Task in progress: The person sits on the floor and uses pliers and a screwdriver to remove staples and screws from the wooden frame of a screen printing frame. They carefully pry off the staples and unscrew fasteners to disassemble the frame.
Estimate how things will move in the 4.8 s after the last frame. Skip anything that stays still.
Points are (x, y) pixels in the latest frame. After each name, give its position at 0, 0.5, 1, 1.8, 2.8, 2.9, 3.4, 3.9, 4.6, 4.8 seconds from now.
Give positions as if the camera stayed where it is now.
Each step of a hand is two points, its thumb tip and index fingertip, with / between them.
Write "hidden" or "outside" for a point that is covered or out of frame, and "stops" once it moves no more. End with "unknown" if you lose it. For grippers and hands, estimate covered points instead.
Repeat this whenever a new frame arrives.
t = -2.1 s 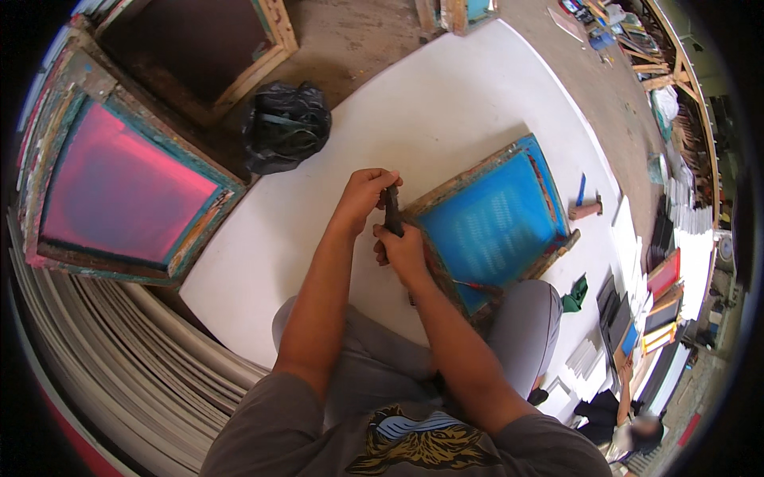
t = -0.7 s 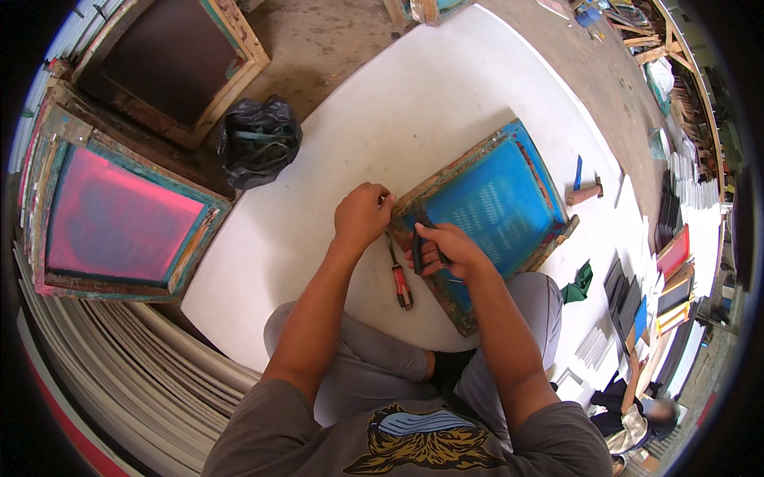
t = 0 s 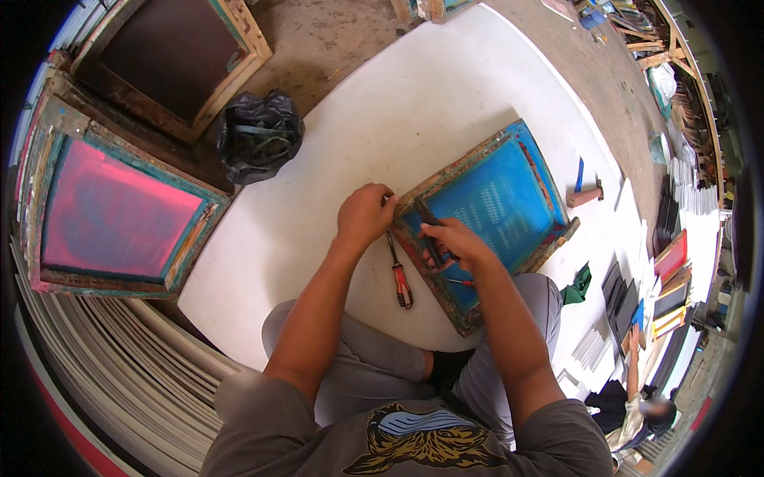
black pliers: (431, 231) (439, 224) (439, 224) (433, 224) (387, 187) (373, 182) (387, 236) (465, 236) (467, 247) (467, 247)
left hand: (396, 198)/(388, 197) (397, 201)/(392, 202) (398, 201)/(392, 200) (396, 201)/(392, 202) (362, 166)/(364, 175) (345, 159)/(348, 168) (260, 145)/(256, 149) (352, 166)/(343, 168) (402, 223)/(395, 199) (401, 222)/(394, 200)
right hand: (422, 225)/(423, 237) (432, 222)/(429, 227) (433, 223)/(426, 231) (425, 230)/(433, 240) (396, 199)/(409, 194) (382, 194)/(396, 189) (388, 242)/(401, 237) (456, 243)/(476, 239) (412, 202)/(414, 196) (417, 197)/(421, 193)

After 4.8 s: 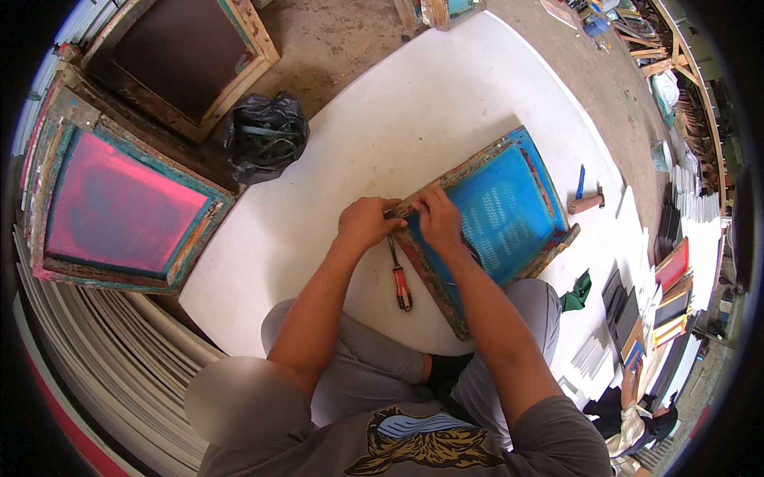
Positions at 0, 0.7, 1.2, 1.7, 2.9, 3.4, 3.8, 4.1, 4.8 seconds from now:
thin blue strip: hidden hidden hidden hidden hidden hidden (479, 158) (513, 160) (519, 152)
right hand: (419, 201)/(423, 197) (445, 178)/(451, 179) (436, 185)/(444, 192) (457, 180)/(468, 194) (472, 152)/(465, 169) (494, 150)/(496, 166) (471, 158)/(478, 168) (520, 172)/(526, 183) (534, 136)/(524, 152)

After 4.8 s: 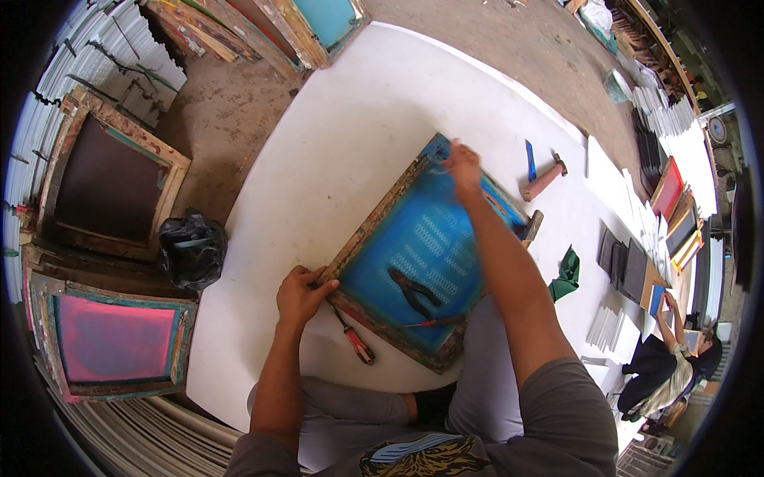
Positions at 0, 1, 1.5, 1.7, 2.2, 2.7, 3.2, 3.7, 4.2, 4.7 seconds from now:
thin blue strip: (444, 161) (430, 193) (422, 210) (329, 246) (299, 256) (291, 252) (301, 246) (247, 244) (201, 245) (182, 245)
left hand: (337, 284)/(323, 270) (337, 284)/(322, 271) (326, 267)/(317, 258) (309, 255)/(321, 242) (291, 257)/(290, 244) (285, 251)/(284, 244) (294, 253)/(293, 252) (242, 244)/(251, 240) (195, 259)/(203, 247) (182, 264)/(188, 246)
right hand: (454, 138)/(449, 158) (505, 175)/(511, 183) (428, 197)/(419, 194) (325, 235)/(314, 237) (288, 246)/(283, 253) (271, 234)/(274, 247) (282, 215)/(298, 234) (253, 245)/(251, 236) (203, 255)/(195, 249) (190, 237)/(187, 230)

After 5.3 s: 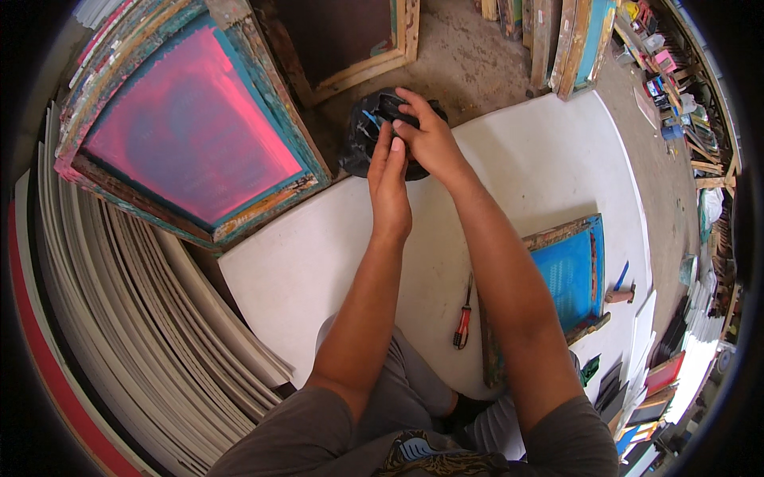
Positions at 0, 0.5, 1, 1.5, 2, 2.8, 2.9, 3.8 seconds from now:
wooden printing frame with blue mesh: (552, 289) (552, 289) (552, 289) (547, 291) (543, 294) (543, 297) (543, 297) (535, 309)
left hand: (391, 139)/(390, 126) (434, 149)/(429, 131) (494, 240)/(477, 234) (480, 248)/(473, 230) (476, 270)/(474, 235) (478, 287)/(460, 273) (476, 287)/(460, 272) (445, 296)/(442, 271)
right hand: (398, 119)/(400, 89) (472, 160)/(466, 146) (492, 291)/(497, 286) (482, 316)/(492, 321) (486, 321)/(492, 323) (480, 348)/(485, 343) (477, 349)/(484, 344) (474, 301)/(472, 292)

